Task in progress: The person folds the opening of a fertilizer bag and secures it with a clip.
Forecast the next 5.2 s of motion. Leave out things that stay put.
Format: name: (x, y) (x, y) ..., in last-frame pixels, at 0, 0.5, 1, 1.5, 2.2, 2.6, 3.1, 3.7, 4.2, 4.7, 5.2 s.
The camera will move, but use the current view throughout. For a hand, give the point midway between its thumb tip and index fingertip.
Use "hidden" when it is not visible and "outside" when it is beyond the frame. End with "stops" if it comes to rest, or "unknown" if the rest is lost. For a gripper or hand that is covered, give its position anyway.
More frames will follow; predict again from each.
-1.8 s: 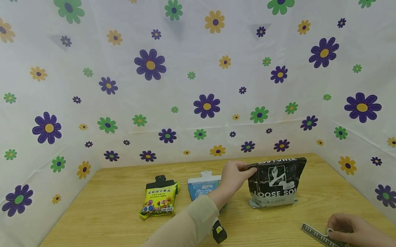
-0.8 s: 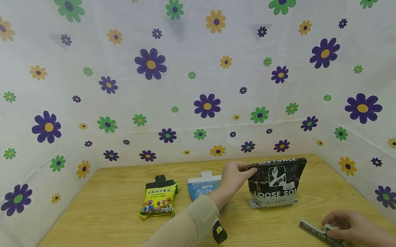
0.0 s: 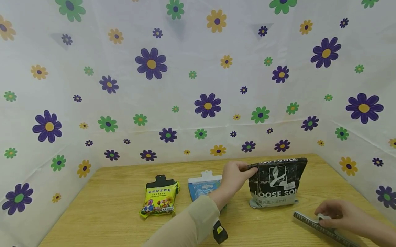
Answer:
long silver metal clip: (322, 228) (320, 219) (316, 209) (312, 203) (305, 194) (301, 188) (302, 183) (296, 176) (290, 171) (286, 167) (283, 164)
right hand: (302, 211) (299, 202) (296, 195) (292, 189) (288, 182) (285, 179) (285, 173) (280, 168) (273, 163) (270, 159) (267, 158)

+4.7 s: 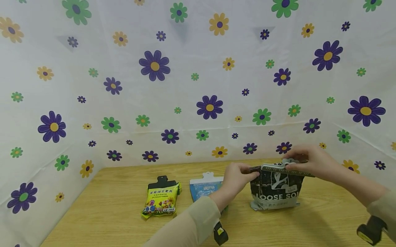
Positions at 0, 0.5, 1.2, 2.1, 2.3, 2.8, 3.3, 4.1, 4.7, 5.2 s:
long silver metal clip: (288, 169) (285, 166) (282, 161) (281, 165) stops

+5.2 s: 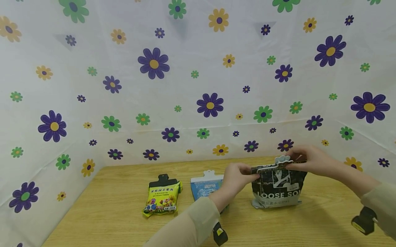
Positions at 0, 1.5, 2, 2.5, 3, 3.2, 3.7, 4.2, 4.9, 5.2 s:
long silver metal clip: (282, 164) (282, 163) (282, 163) (282, 163) (280, 162) (280, 162) (279, 161) (274, 162) (269, 162) (267, 163)
left hand: (248, 170) (248, 171) (248, 171) (248, 172) (245, 170) (244, 170) (244, 170) (240, 169) (239, 172) (240, 173)
right hand: (272, 162) (284, 164) (285, 164) (286, 165) (285, 168) (284, 168) (283, 168) (282, 171) (279, 171) (278, 171)

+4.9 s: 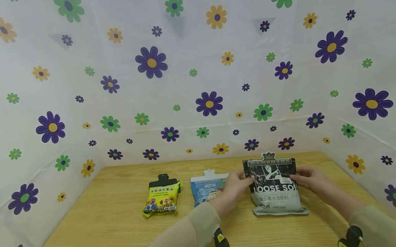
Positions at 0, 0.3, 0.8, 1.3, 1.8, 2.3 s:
long silver metal clip: (269, 161) (268, 162) (265, 164) (263, 166) stops
left hand: (240, 171) (240, 172) (241, 175) (240, 176) (242, 182) (244, 192)

